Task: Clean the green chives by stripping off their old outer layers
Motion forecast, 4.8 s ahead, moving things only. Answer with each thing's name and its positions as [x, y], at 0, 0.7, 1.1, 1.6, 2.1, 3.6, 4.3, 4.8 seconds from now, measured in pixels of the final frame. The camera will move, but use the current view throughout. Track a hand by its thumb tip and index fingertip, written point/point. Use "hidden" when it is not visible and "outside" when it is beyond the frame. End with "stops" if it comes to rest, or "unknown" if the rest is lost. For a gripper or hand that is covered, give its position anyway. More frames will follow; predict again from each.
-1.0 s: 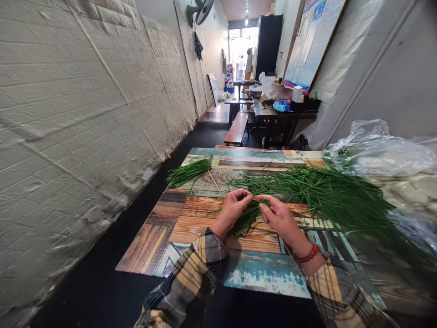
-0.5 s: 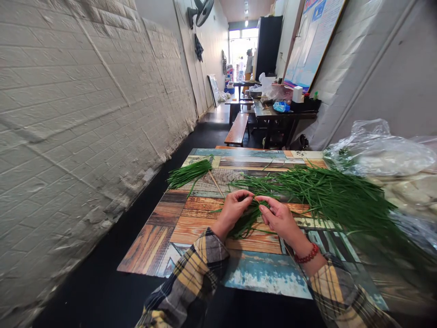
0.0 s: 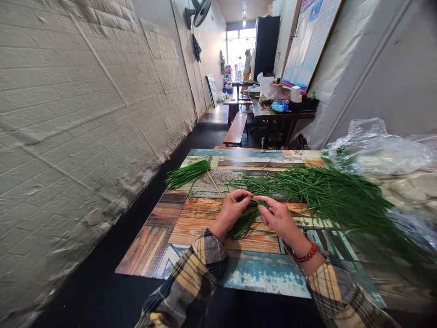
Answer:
left hand: [254, 198]/[254, 199] [251, 198]/[255, 199] [251, 198]/[255, 200] [251, 198]/[253, 201] [257, 204]/[259, 206] [252, 201]/[251, 187] stops

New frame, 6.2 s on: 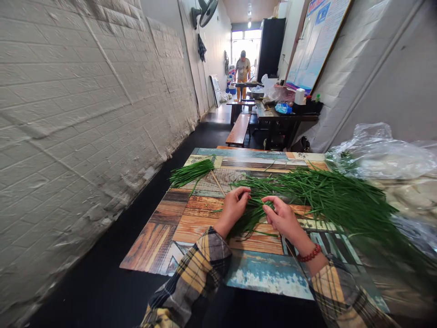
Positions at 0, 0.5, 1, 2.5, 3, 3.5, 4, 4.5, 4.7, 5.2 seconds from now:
left hand: [250, 194]/[254, 193] [255, 205]/[258, 203] [251, 200]/[253, 202] [251, 200]/[254, 201] [251, 198]/[251, 201] [248, 199]/[252, 198] [254, 194]/[251, 198] [259, 201]/[259, 199] [261, 204]/[260, 204] [258, 198]/[256, 201]

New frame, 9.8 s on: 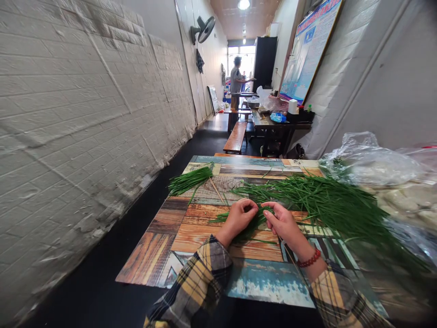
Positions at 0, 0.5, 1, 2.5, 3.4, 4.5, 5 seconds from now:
left hand: [257, 210]/[257, 212] [258, 213]/[260, 215] [259, 214]/[262, 213] [250, 200]/[250, 202] [255, 208]/[258, 204] [255, 206]/[256, 208] [254, 206]/[257, 208]

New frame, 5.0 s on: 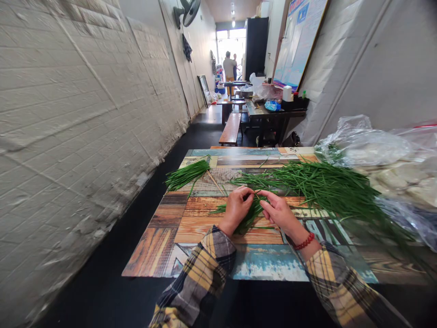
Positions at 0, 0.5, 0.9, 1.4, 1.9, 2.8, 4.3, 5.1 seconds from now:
left hand: [252, 195]/[255, 197] [252, 196]/[256, 199] [254, 198]/[257, 200] [260, 200]/[263, 204] [261, 200]/[256, 209] [260, 201]/[254, 210] [237, 183]/[239, 189] [244, 195]/[245, 199]
right hand: [259, 202]/[255, 194] [259, 202]/[258, 189] [260, 201]/[258, 189] [261, 198]/[258, 194] [261, 198]/[259, 198] [260, 197]/[260, 204] [264, 200]/[265, 208] [263, 202]/[263, 210]

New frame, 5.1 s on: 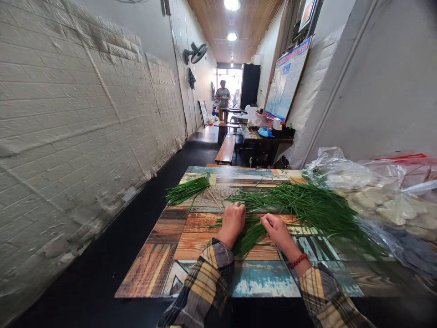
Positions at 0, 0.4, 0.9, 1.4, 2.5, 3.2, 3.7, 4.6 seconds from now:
left hand: [244, 211]/[245, 215] [243, 202]/[242, 201] [249, 207]/[249, 212] [252, 215]/[251, 220] [256, 223]/[259, 218] [255, 214]/[255, 216] [257, 215]/[256, 218] [258, 216]/[259, 218]
right hand: [262, 218]/[262, 226] [262, 217]/[262, 225] [264, 216]/[262, 221] [268, 213]/[264, 217] [263, 216]/[259, 220] stops

